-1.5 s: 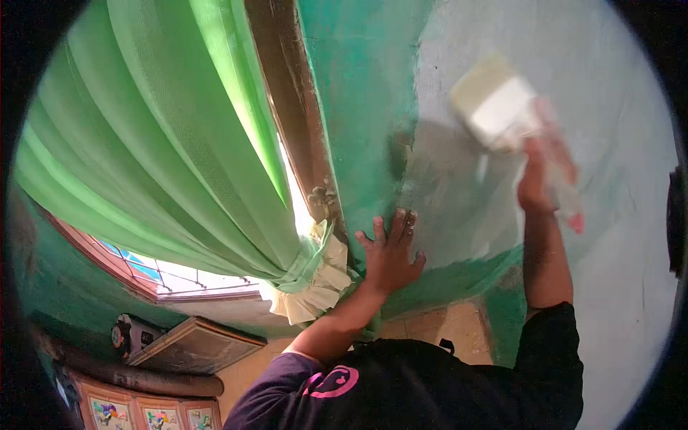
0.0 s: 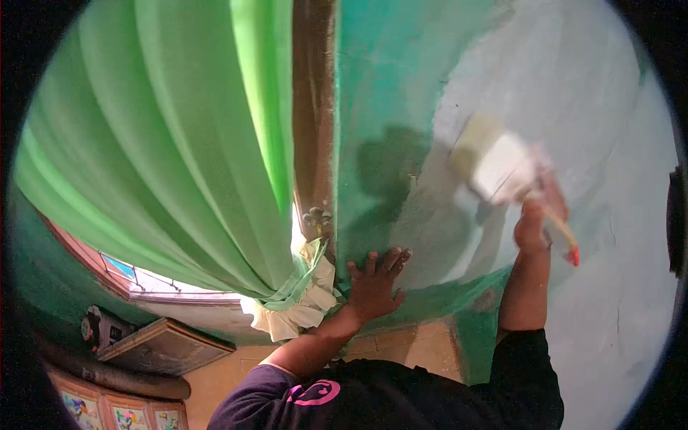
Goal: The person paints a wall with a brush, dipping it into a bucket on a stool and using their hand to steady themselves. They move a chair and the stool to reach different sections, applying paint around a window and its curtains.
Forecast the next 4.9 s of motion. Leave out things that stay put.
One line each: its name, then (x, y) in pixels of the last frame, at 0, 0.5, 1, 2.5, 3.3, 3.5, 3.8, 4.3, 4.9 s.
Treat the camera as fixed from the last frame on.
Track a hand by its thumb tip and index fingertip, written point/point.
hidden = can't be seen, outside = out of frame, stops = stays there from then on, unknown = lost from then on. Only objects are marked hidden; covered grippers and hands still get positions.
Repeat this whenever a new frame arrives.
wide paintbrush with red-tipped handle: (520, 185) (473, 274) (447, 298) (516, 264) (486, 284) (492, 282) (489, 270) (508, 255) (526, 242)
left hand: (403, 292)/(405, 256) (402, 288)/(401, 251) (406, 290)/(396, 248) (462, 261)/(463, 222) (451, 265)/(455, 231) (449, 265)/(455, 227) (454, 269)/(453, 233) (454, 274)/(449, 236) (454, 273)/(456, 238)
right hand: (501, 206)/(504, 178) (477, 272)/(471, 259) (448, 290)/(444, 287) (521, 260)/(513, 260) (485, 283)/(486, 280) (491, 275)/(490, 273) (489, 271)/(489, 267) (508, 254)/(506, 251) (525, 239)/(518, 236)

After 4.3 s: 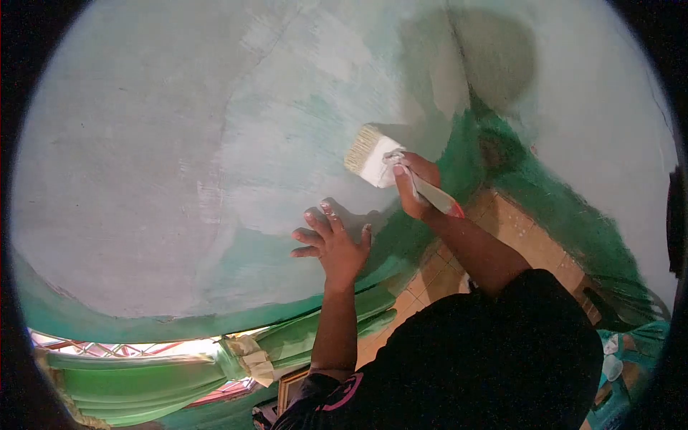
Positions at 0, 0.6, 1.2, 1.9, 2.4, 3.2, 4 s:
wide paintbrush with red-tipped handle: (399, 170) (404, 131) (405, 86) (422, 7) (450, 94) (401, 33) (433, 95)
left hand: (370, 231)/(320, 208) (369, 229)/(329, 202) (373, 225)/(336, 199) (384, 156)/(326, 134) (385, 130)/(337, 105) (380, 123)/(321, 96) (388, 130)/(331, 104)
right hand: (396, 171)/(393, 166) (393, 133)/(389, 131) (393, 82)/(386, 81) (422, 2)/(408, 6) (439, 83)/(438, 90) (400, 30)/(394, 32) (428, 87)/(421, 85)

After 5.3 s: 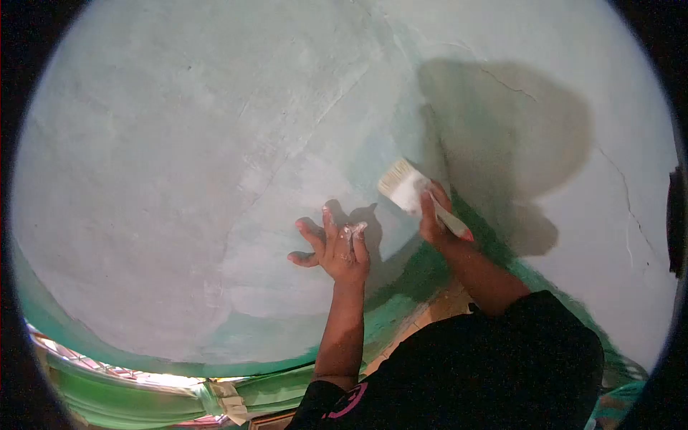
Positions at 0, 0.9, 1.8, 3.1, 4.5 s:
wide paintbrush with red-tipped handle: (424, 198) (491, 193) (446, 172) (473, 154) (457, 219)
left hand: (353, 224)/(353, 229) (389, 234)/(385, 239) (377, 230)/(374, 230) (391, 230)/(381, 201) (413, 249)/(383, 216)
right hand: (422, 195)/(417, 186) (481, 178)/(475, 173) (436, 178)/(447, 150) (456, 164)/(453, 139) (447, 203)/(446, 197)

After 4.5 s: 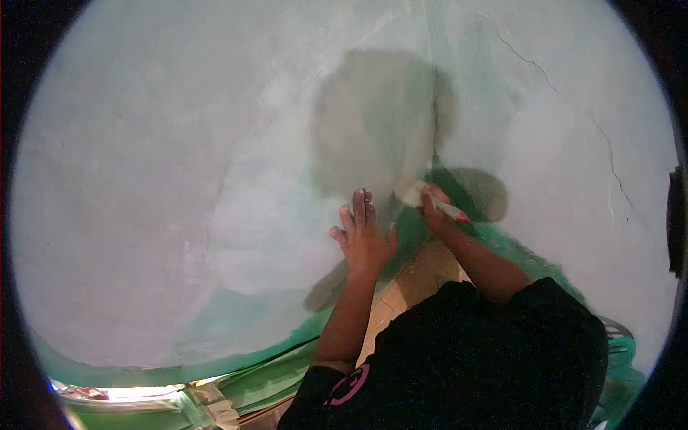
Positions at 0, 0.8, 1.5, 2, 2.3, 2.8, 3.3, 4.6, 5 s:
wide paintbrush with red-tipped handle: (430, 201) (426, 189) (437, 156) (422, 187) (404, 143) (462, 101) (422, 183) (408, 53) (407, 181)
left hand: (392, 229)/(364, 198) (389, 221)/(357, 195) (392, 200)/(356, 177) (383, 204)/(347, 180) (379, 209)/(340, 186) (407, 184)/(358, 172) (383, 235)/(346, 209) (377, 231)/(348, 207) (377, 231)/(349, 207)
right hand: (423, 187)/(420, 180) (414, 177)/(411, 180) (433, 159)/(429, 155) (409, 185)/(406, 180) (403, 150)/(399, 140) (452, 102)/(442, 91) (407, 188)/(410, 184) (398, 49)/(391, 42) (400, 179)/(401, 171)

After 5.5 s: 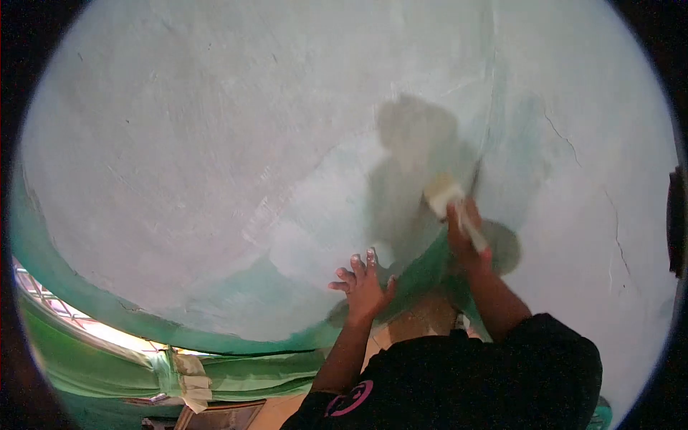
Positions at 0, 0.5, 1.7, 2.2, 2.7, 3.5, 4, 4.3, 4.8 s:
wide paintbrush with red-tipped handle: (458, 211) (482, 149) outside (369, 95) (347, 248) (370, 160) (378, 226) (473, 68) (324, 205)
left hand: (395, 281)/(367, 253) (399, 250)/(359, 216) (282, 176)/(243, 114) (245, 217)/(230, 153) (220, 231)/(203, 164) (221, 195)/(206, 133) (232, 167)/(207, 108) (228, 164)/(202, 111) (208, 177)/(188, 117)
right hand: (449, 206)/(453, 204) (474, 137)/(471, 136) outside (375, 107)/(349, 98) (338, 217)/(307, 219) (360, 167)/(334, 156) (377, 217)/(357, 222) (450, 62)/(456, 51) (336, 208)/(295, 211)

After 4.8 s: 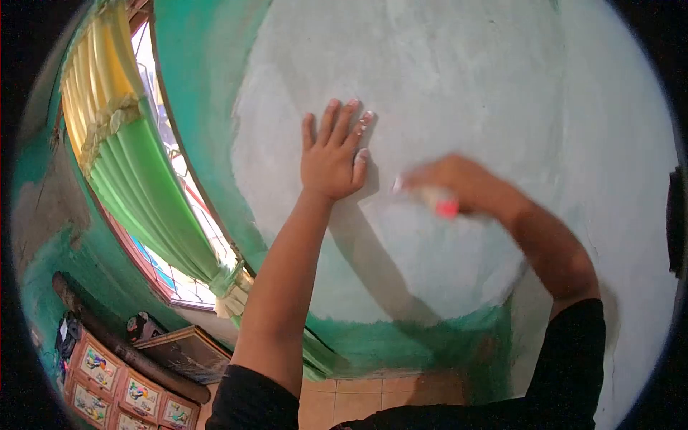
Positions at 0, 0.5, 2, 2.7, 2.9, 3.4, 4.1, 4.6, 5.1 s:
wide paintbrush with red-tipped handle: (419, 192) (388, 207) (383, 102) (474, 73) (398, 220) (498, 120) (452, 176) (457, 63) (401, 135)
left hand: (360, 152)/(363, 114) (297, 184)/(295, 146) (283, 191)/(274, 155) (288, 188)/(277, 151) (291, 186)/(277, 152) (356, 153)/(339, 113) (358, 154)/(343, 115) (356, 167)/(342, 123) (310, 213)/(312, 178)
right hand: (425, 198)/(402, 188) (394, 205)/(363, 205) (365, 118)/(369, 107) (447, 71)/(453, 53) (404, 216)/(377, 213) (490, 114)/(487, 95) (451, 169)/(435, 155) (446, 62)/(442, 43) (392, 149)/(378, 138)

